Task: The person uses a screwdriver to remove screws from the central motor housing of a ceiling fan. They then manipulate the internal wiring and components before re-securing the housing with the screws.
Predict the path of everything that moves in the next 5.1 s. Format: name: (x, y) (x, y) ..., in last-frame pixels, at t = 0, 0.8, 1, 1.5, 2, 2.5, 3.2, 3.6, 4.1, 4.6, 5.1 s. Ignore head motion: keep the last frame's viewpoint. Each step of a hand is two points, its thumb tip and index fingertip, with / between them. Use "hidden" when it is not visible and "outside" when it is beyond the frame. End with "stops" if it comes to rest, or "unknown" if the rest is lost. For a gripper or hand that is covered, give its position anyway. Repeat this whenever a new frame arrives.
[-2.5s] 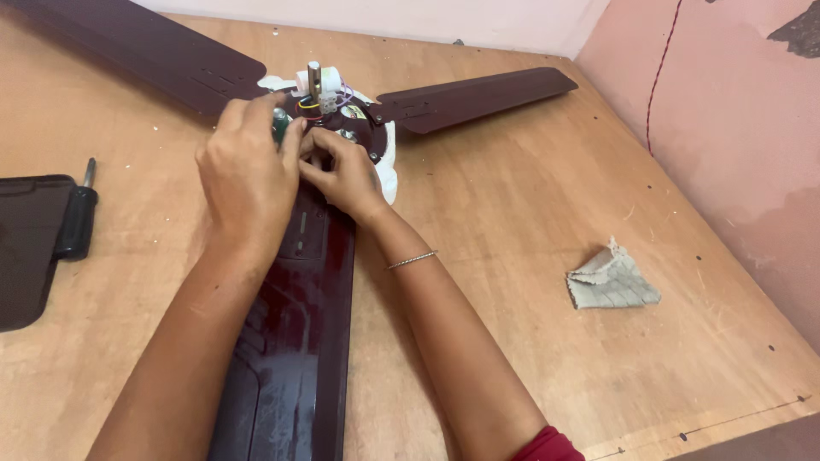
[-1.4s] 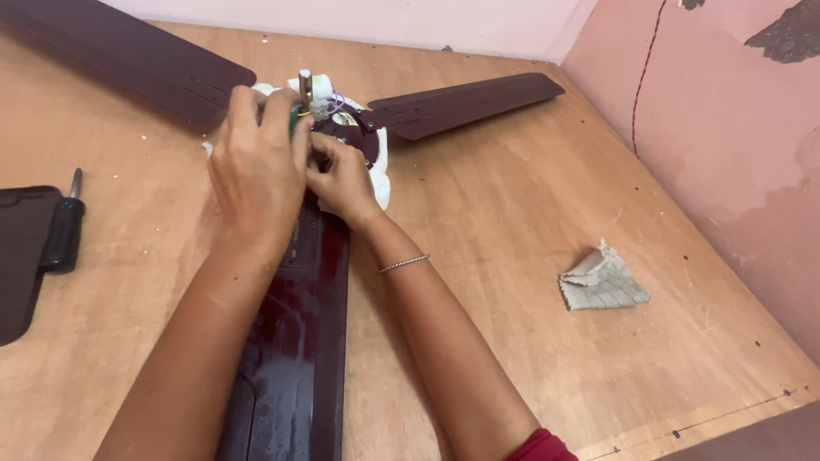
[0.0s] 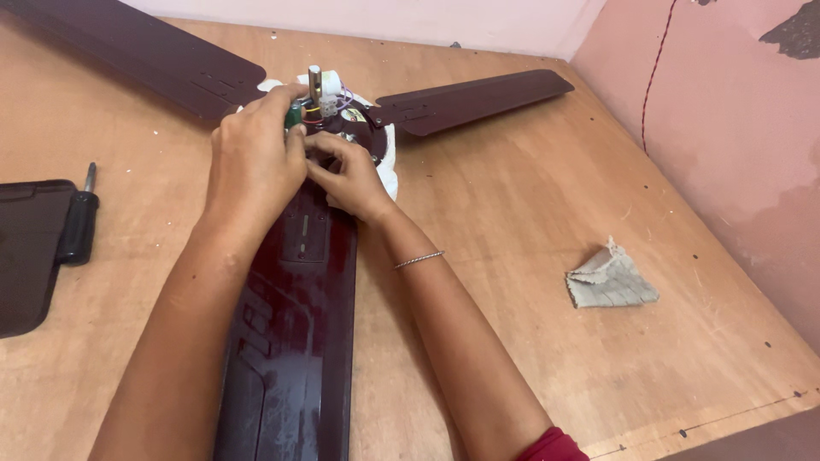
green tester screwdriver: (296, 124) (295, 128) (291, 125) (292, 126) (294, 129) (289, 138) (298, 134) (288, 133) (285, 135) (288, 131) (291, 140)
left hand: (300, 126)/(301, 85) (310, 128)/(301, 98) (301, 119)/(273, 105) (304, 125)/(279, 90) (304, 134)/(283, 104) (293, 122)/(279, 95) (309, 128)/(283, 106) (287, 118)/(273, 93) (318, 132)/(271, 82) (296, 118)/(264, 93) (296, 118)/(278, 100)
right hand: (301, 164)/(296, 143) (309, 161)/(305, 143) (298, 164)/(301, 143) (299, 164)/(303, 148) (301, 162)/(296, 150) (297, 165)/(300, 152) (299, 163)/(302, 149) (300, 168)/(294, 149) (303, 168)/(303, 163) (299, 166)/(295, 152) (297, 170)/(299, 154)

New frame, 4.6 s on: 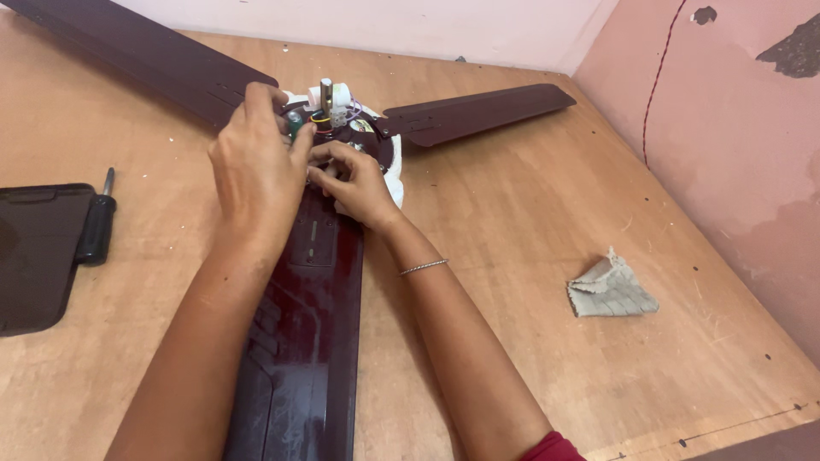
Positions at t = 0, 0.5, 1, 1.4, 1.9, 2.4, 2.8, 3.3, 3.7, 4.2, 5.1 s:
green tester screwdriver: (299, 138) (302, 147) (305, 144) (307, 136) (317, 150) (303, 147) (293, 155) (312, 160) (319, 155) (316, 156) (206, 217)
left hand: (306, 127)/(277, 103) (307, 126)/(290, 109) (327, 135)/(301, 109) (314, 130)/(300, 113) (311, 133)/(327, 106) (317, 142)/(291, 133) (296, 144)/(293, 128) (309, 171)/(336, 158) (329, 158)/(309, 137) (327, 154)/(301, 143) (226, 197)/(196, 195)
right hand: (308, 172)/(305, 158) (306, 176)/(308, 160) (312, 172)/(312, 163) (308, 172)/(312, 164) (312, 174)/(309, 159) (306, 174)/(311, 167) (304, 181)/(300, 162) (311, 188)/(306, 176) (312, 180)/(315, 176) (314, 175)/(321, 174) (317, 176)/(303, 156)

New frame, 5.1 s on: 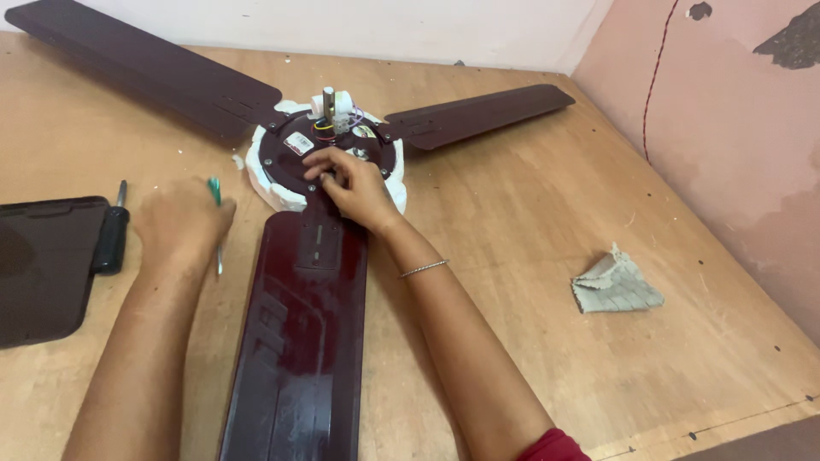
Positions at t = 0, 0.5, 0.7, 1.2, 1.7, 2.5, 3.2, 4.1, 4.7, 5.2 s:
green tester screwdriver: (217, 220) (216, 240) stops
black-handled screwdriver: (113, 233) (106, 223) (107, 225) (97, 199) (207, 129) (284, 138) (289, 135) (296, 137) (364, 132) (354, 121)
left hand: (235, 201)/(206, 200) (111, 211)/(88, 217) (102, 219)/(86, 221) (111, 211)/(80, 201) (198, 116)/(159, 93) (280, 132)/(246, 104) (281, 133)/(246, 99) (285, 135)/(254, 82) (351, 147)/(339, 113) (325, 104)/(315, 101)
right hand: (322, 179)/(308, 160) (311, 188)/(305, 167) (308, 186)/(310, 171) (304, 185)/(312, 173) (335, 153)/(329, 139) (330, 159)/(322, 149) (330, 162)/(322, 152) (324, 168)/(318, 158) (315, 194)/(321, 170) (320, 188)/(325, 172)

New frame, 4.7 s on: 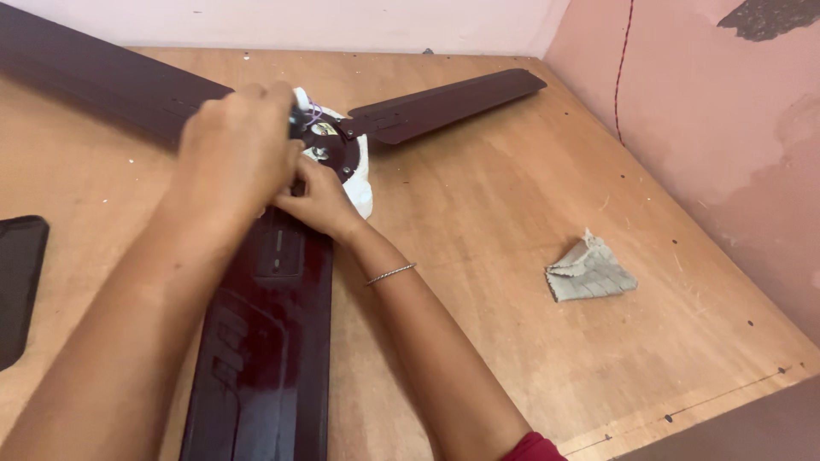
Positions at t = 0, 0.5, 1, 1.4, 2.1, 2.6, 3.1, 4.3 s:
black-handled screwdriver: (288, 132) (282, 120) (292, 121) (307, 135) (271, 131) (328, 129) (321, 133) hidden
left hand: (296, 145)/(279, 110) (267, 100)/(255, 97) (305, 120)/(265, 101) (306, 147)/(288, 119) (280, 154)/(259, 126) (355, 135)/(327, 125) (351, 137)/(317, 130) (380, 125)/(382, 46)
right hand: (271, 194)/(277, 169) (277, 188)/(282, 171) (274, 174)/(279, 143) (276, 177)/(293, 175) (306, 179)/(299, 137) (363, 169)/(368, 156) (364, 168)/(369, 153) (335, 166)/(352, 165)

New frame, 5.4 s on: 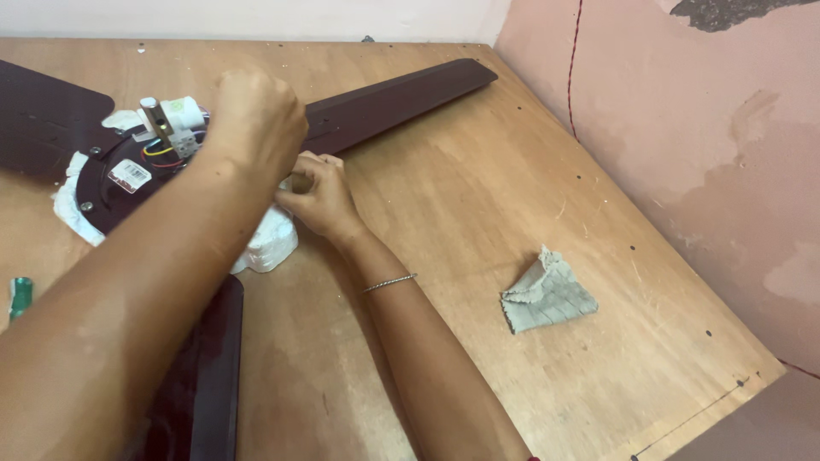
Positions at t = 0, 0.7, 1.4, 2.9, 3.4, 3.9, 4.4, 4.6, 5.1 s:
black-handled screwdriver: hidden (216, 159) (272, 144) (262, 130) (268, 119) (274, 122) (279, 125) (270, 126) (269, 133)
small metal screw: hidden (247, 184) (269, 191) hidden hidden hidden hidden hidden hidden
left hand: (271, 137)/(262, 135) (243, 149)/(179, 133) (275, 146)/(245, 111) (271, 106)/(229, 103) (278, 121)/(246, 89) (303, 110)/(302, 51) (269, 109)/(266, 92) (280, 104)/(242, 81) (296, 146)/(268, 81)
right hand: (271, 194)/(273, 178) (254, 198)/(255, 184) (278, 194)/(276, 178) (295, 183)/(283, 165) (277, 185)/(276, 174) (285, 192)/(271, 182) (301, 194)/(287, 152) (291, 194)/(281, 164) (261, 191)/(280, 179)

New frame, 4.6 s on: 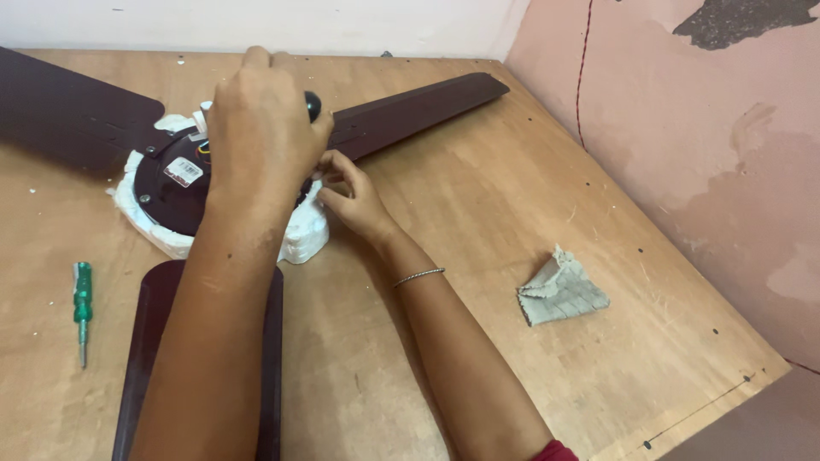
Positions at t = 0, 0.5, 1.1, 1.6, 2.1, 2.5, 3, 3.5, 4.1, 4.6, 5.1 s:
black-handled screwdriver: (309, 128) (310, 134) (332, 145) (333, 144) (334, 144) (330, 136) (147, 117) (58, 247) (65, 256) (71, 258) (80, 262)
small metal screw: hidden hidden hidden hidden hidden hidden (281, 189) (297, 189) (341, 201) (358, 223) (363, 234)
left hand: (319, 109)/(287, 87) (333, 146)/(310, 88) (338, 155)/(359, 123) (308, 104)/(290, 112) (331, 156)/(333, 123) (334, 144)/(326, 113) (118, 72)/(96, 81) (60, 250)/(54, 248) (106, 271)/(98, 263) (108, 271)/(107, 254) (104, 270)/(105, 254)
right hand: (318, 193)/(309, 165) (292, 189)/(309, 178) (304, 194)/(311, 176) (304, 197)/(306, 159) (304, 190)/(311, 170) (303, 193)/(309, 168) (285, 193)/(307, 186) (305, 197)/(296, 186) (346, 201)/(344, 197) (354, 207)/(351, 212) (362, 190)/(355, 208)

